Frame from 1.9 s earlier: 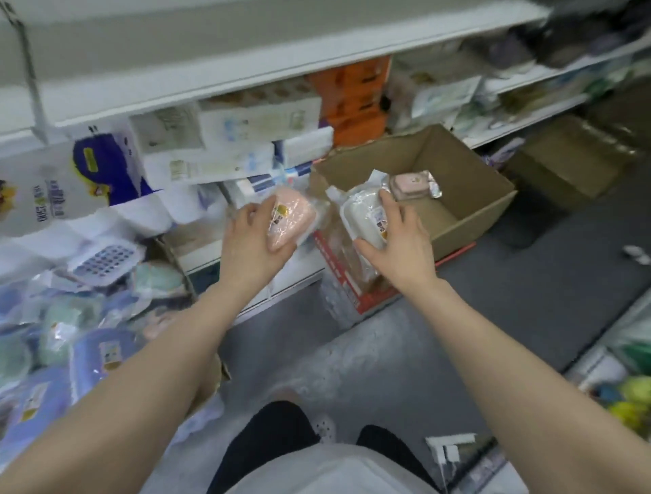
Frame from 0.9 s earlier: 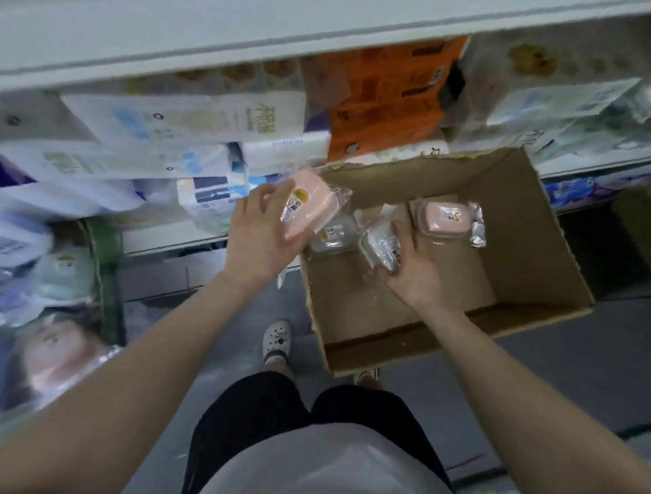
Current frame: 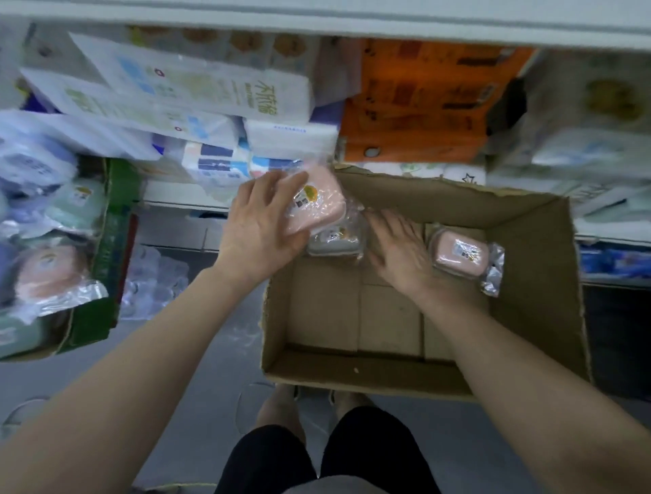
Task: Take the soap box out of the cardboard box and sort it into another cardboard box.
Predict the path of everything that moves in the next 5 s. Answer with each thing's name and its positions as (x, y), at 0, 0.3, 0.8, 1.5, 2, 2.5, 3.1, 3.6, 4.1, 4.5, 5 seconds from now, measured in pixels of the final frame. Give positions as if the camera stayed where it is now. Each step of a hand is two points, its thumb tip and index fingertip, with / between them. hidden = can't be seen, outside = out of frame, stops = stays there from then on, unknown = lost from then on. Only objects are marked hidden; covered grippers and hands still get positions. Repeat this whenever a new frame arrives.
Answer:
pink wrapped soap box: (313, 200) (426, 237) (476, 263) (494, 245) (498, 247) (459, 266) (381, 305) stops
left hand: (304, 227)/(296, 177) (403, 265)/(419, 213) (456, 284)/(480, 244) (476, 266)/(494, 224) (478, 263)/(499, 223) (394, 253)/(401, 212) outside outside outside outside outside
right hand: (373, 258)/(371, 214) (516, 278)/(534, 240) (541, 272)/(563, 231) (540, 267)/(565, 230) (540, 274)/(562, 235) (460, 265)/(474, 213) (23, 313)/outside outside outside outside outside

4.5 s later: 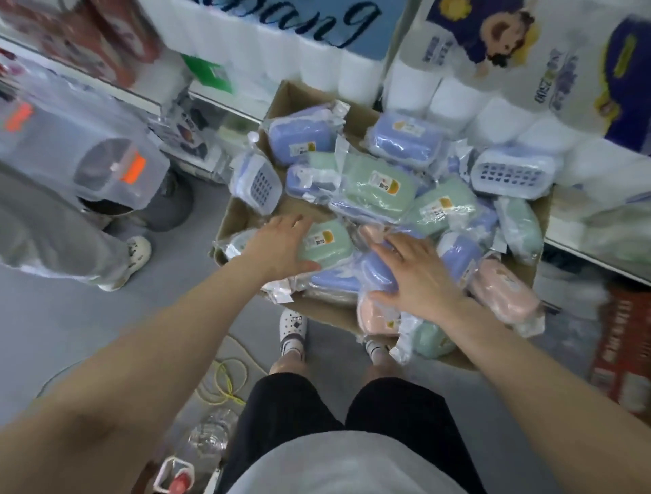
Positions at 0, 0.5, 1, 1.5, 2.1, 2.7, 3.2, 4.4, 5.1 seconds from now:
pink wrapped soap box: (297, 238) (297, 238) (297, 238) (299, 235) (323, 201) (329, 221) (319, 197) outside outside
pink wrapped soap box: (379, 314) (379, 314) (379, 314) (379, 314) (379, 314) (373, 308) (376, 268) outside outside
small green wrapped soap box: (323, 242) (320, 208) (308, 201) (308, 201) (332, 151) (316, 177) stops
blue wrapped soap box: (334, 281) (334, 281) (334, 281) (334, 281) (359, 247) (347, 238) stops
left hand: (318, 265)/(311, 218) (299, 223)/(318, 188) (294, 248)/(288, 223) (298, 256)/(294, 216) (326, 226)/(321, 177) (336, 240)/(323, 190) (332, 216)/(314, 158) outside outside
right hand: (377, 298)/(380, 247) (401, 278)/(401, 239) (380, 270)/(384, 231) (353, 292)/(347, 253) (386, 277)/(399, 232) (388, 326)/(383, 282) (357, 276)/(404, 254) outside outside

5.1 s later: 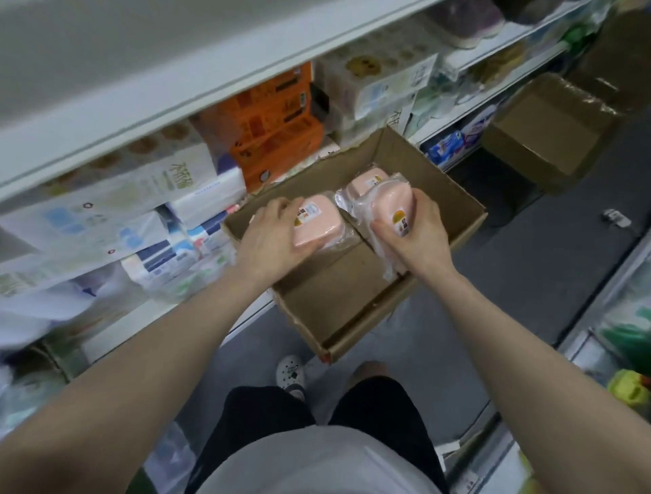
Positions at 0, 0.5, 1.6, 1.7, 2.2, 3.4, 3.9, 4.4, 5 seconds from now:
pink wrapped soap box: (315, 221) (334, 244) (350, 258) (361, 243) (386, 222) hidden hidden hidden hidden
pink wrapped soap box: (393, 209) (397, 218) (409, 193) (409, 193) hidden hidden hidden hidden hidden
pink wrapped soap box: (66, 481) (66, 481) (66, 481) (66, 481) (66, 481) (66, 481) (66, 481) (55, 486) (42, 491)
left hand: (322, 241)/(297, 197) (348, 249)/(320, 229) (355, 274)/(325, 245) (334, 270)/(311, 239) (300, 280)/(282, 249) outside outside outside outside
right hand: (374, 223)/(409, 193) (395, 244)/(384, 212) (377, 264)/(345, 238) (389, 245)/(361, 222) (407, 218)/(391, 207) (99, 476)/(48, 457) outside outside outside/(45, 474)

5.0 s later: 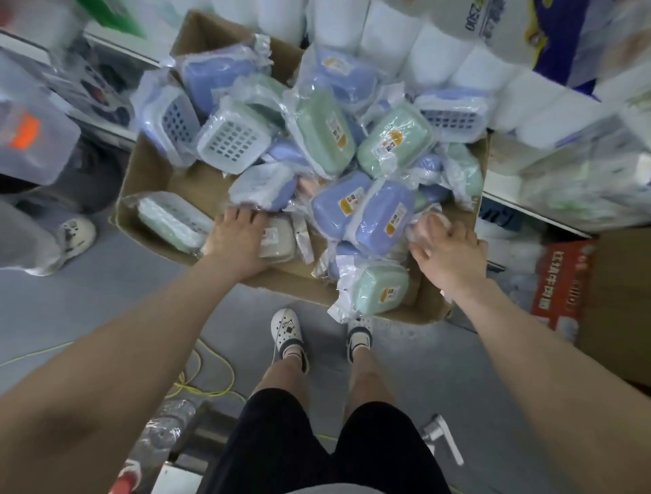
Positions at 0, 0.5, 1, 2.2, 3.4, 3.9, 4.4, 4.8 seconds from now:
pink wrapped soap box: (430, 231) (435, 239) (476, 251) outside outside stops
grey wrapped soap box: (270, 238) (324, 250) (429, 281) outside outside outside outside outside
left hand: (270, 262)/(260, 217) (340, 270)/(292, 237) (433, 297)/(391, 244) outside outside outside outside outside
right hand: (415, 243)/(436, 223) (426, 259)/(446, 216) (481, 280)/(493, 223) outside outside outside outside outside

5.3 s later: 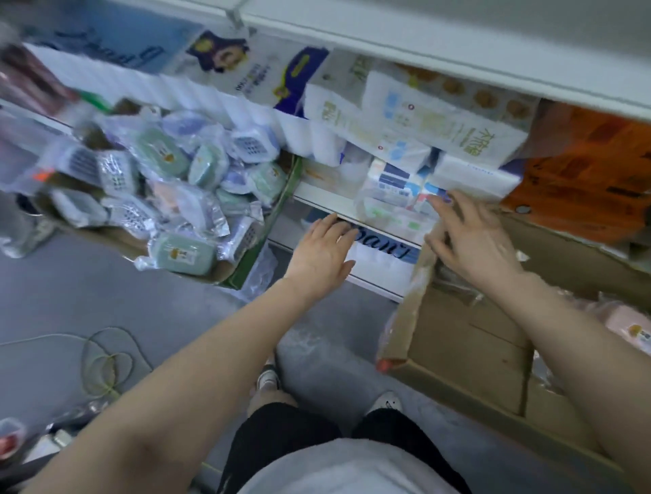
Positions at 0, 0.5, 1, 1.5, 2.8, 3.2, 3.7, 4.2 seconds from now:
pink wrapped soap box: (165, 196) (165, 196) (165, 196) (161, 193) (178, 160) (175, 157) (172, 137) (227, 160)
grey wrapped soap box: hidden hidden hidden (147, 196) (167, 211) (160, 208) (104, 160) (139, 135)
large green wrapped soap box: (160, 154) (160, 154) (160, 154) (160, 154) (130, 112) (99, 119) stops
left hand: (346, 268)/(348, 234) (161, 243)/(162, 213) (112, 220)/(110, 194) (92, 201)/(102, 178) (160, 222)/(178, 194) (150, 223)/(164, 192) (102, 181)/(105, 149) (135, 158)/(156, 116)
right hand: (434, 237)/(437, 198) (230, 229)/(228, 195) (159, 196)/(153, 167) (155, 204)/(175, 193) (175, 176)/(183, 143) (170, 178)/(183, 143) (151, 159)/(184, 122) (203, 176)/(242, 147)

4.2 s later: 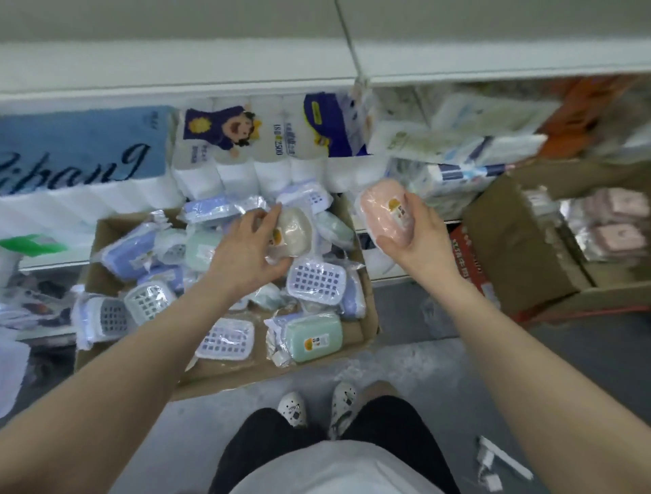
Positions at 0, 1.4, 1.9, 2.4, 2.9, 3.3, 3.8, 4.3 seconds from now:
pink wrapped soap box: (388, 213) outside (626, 228) (634, 235) (634, 235) (634, 235) hidden hidden
grey wrapped soap box: (290, 231) (626, 183) (585, 203) (610, 215) (551, 258) (524, 252) (579, 244) hidden
left hand: (291, 257)/(275, 207) (608, 203)/(604, 164) (578, 223)/(561, 191) (614, 231)/(581, 204) (533, 241)/(523, 205) (526, 236)/(519, 206) (538, 238)/(515, 214) (393, 326)/(374, 306)
right hand: (381, 238)/(408, 194) outside (649, 243)/(636, 216) (609, 239)/(593, 195) (566, 276)/(541, 251) (535, 267)/(514, 245) (568, 204)/(556, 182) (432, 252)/(416, 227)

